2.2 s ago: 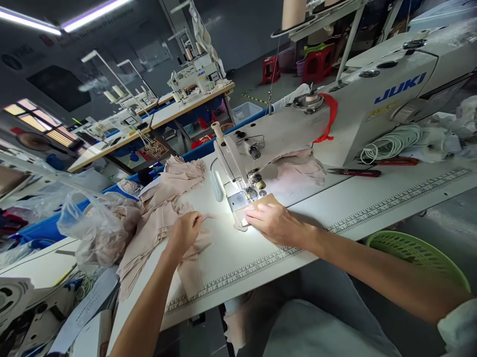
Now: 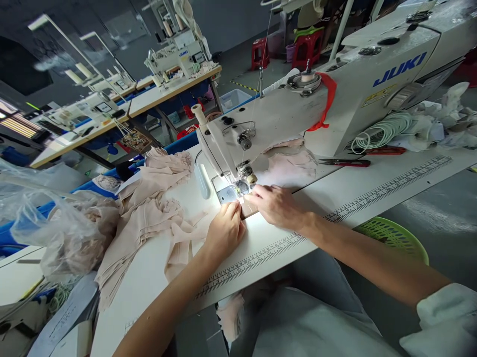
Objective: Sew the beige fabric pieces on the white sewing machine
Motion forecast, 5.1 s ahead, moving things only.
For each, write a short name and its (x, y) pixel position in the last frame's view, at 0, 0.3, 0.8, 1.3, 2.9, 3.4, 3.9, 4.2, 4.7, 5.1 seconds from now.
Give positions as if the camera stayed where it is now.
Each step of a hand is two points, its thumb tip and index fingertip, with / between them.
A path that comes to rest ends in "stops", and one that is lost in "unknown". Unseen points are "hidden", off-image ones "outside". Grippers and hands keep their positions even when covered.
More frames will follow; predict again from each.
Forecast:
small sheer pale fabric piece: hidden hidden hidden hidden hidden hidden (281, 166) (282, 168) (229, 206) (222, 212)
left hand: (238, 219)/(246, 206) (238, 210)/(243, 200) (239, 208)/(244, 200) (238, 206)/(243, 199) (222, 317)/(221, 312) (284, 250)/(294, 243) (275, 162)/(275, 165) (276, 171)/(274, 175) (210, 208)/(209, 214) (174, 210)/(175, 210)
right hand: (260, 201)/(251, 203) (265, 196)/(256, 198) (254, 189)/(251, 192) (249, 180)/(253, 189) (281, 277)/(278, 279) (297, 172)/(292, 174) (292, 164)/(290, 167) (290, 173)/(291, 175) (293, 173)/(293, 176) (295, 169)/(294, 168)

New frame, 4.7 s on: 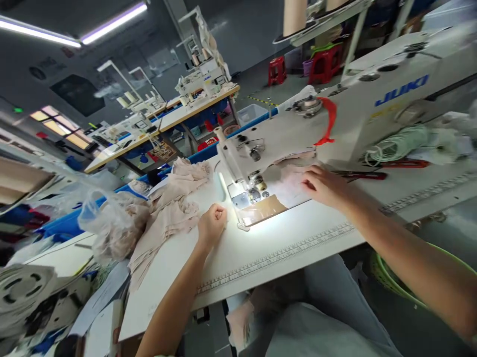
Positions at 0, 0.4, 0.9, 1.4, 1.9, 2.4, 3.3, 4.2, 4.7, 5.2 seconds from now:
small sheer pale fabric piece: (242, 211) (236, 216) (236, 216) (245, 216) (254, 212) (255, 210) (253, 209) (254, 203) stops
beige fabric piece: hidden hidden (171, 223) (203, 244) (221, 236) (216, 237) (206, 239) (206, 236) stops
left hand: (225, 212)/(223, 217) (194, 211)/(195, 212) (183, 222)/(187, 222) (231, 215)/(229, 222) (252, 209)/(246, 213) unknown
right hand: (304, 183)/(305, 185) (306, 179)/(305, 178) (308, 178)/(306, 179) (253, 221)/(252, 217) (260, 217)/(261, 216) (260, 215)/(262, 216) (261, 214)/(260, 214) (270, 199)/(266, 203) (261, 190)/(262, 195) (260, 186)/(265, 194)

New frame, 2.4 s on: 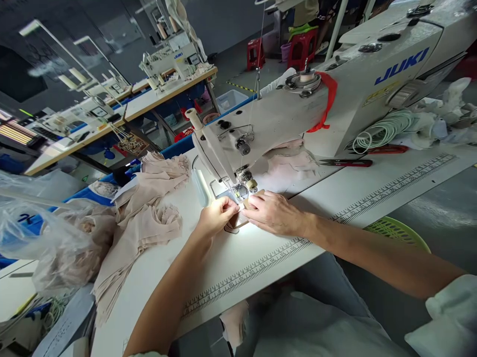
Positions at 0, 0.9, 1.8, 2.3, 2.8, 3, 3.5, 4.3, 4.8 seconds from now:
small sheer pale fabric piece: (243, 208) (241, 207) (241, 200) (242, 198) (241, 197) (241, 197) (233, 218) (230, 226) (233, 223)
beige fabric piece: (200, 248) (188, 252) (188, 248) (188, 245) (186, 244) (186, 245) (201, 264) (187, 294) (187, 294)
right hand: (250, 215)/(251, 215) (250, 213)/(248, 212) (259, 195)/(254, 200) (249, 186)/(250, 192) (247, 182)/(252, 190) (250, 183)/(254, 190) (231, 225)/(240, 215) (244, 208)/(248, 211) unknown

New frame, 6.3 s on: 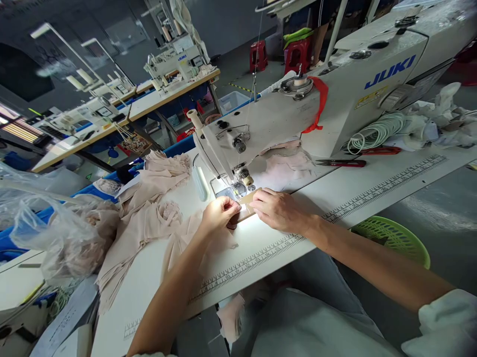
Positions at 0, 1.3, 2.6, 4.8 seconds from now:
small sheer pale fabric piece: (244, 208) (242, 204) (241, 197) hidden
right hand: (259, 207)/(256, 211) (260, 202)/(252, 203) (248, 179)/(252, 188) (298, 230)/(293, 236)

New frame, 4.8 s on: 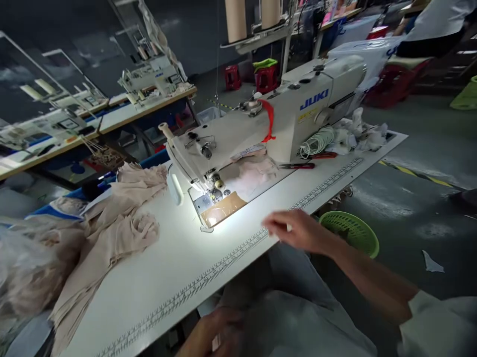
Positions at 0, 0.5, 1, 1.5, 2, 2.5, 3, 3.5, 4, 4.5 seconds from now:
small sheer pale fabric piece: hidden (251, 176) (252, 180) (229, 201) (213, 216) (213, 216) (217, 214) (217, 212) (222, 210) (220, 208)
beige fabric piece: hidden hidden hidden hidden hidden (116, 242) (150, 253) (183, 256) stops
left hand: (230, 333)/(238, 315) (246, 181)/(245, 176) (243, 177)/(245, 179) (213, 211)/(215, 214) (149, 241)/(151, 239) (146, 241)/(145, 242) (166, 229)/(168, 234) (215, 208)/(210, 212) stops
right hand: (265, 224)/(262, 231) (259, 174)/(258, 176) (261, 174)/(260, 175) (260, 178)/(258, 178) (260, 177)/(258, 174) (260, 177)/(256, 176) (232, 220)/(226, 217) (219, 218)/(221, 215) (226, 209)/(233, 211) (224, 212)/(223, 211)

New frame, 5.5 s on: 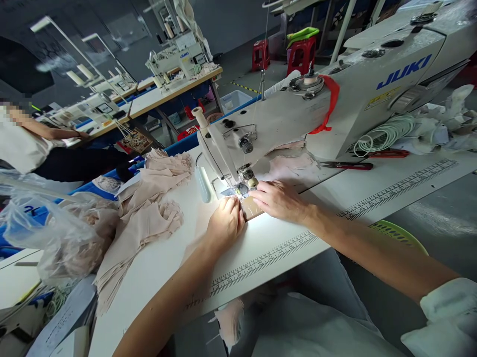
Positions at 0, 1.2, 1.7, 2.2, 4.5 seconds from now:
small sheer pale fabric piece: (243, 199) (243, 196) (235, 208) (225, 218) hidden
beige fabric piece: (199, 240) (199, 232) (205, 251) (202, 267) (197, 288)
left hand: (241, 211)/(244, 202) (242, 207)/(244, 200) (218, 205)/(217, 214) (197, 228)/(197, 234) (206, 228)/(205, 234)
right hand: (256, 196)/(256, 200) (248, 182)/(253, 190) (247, 200)/(248, 205) (228, 213)/(223, 211) unknown

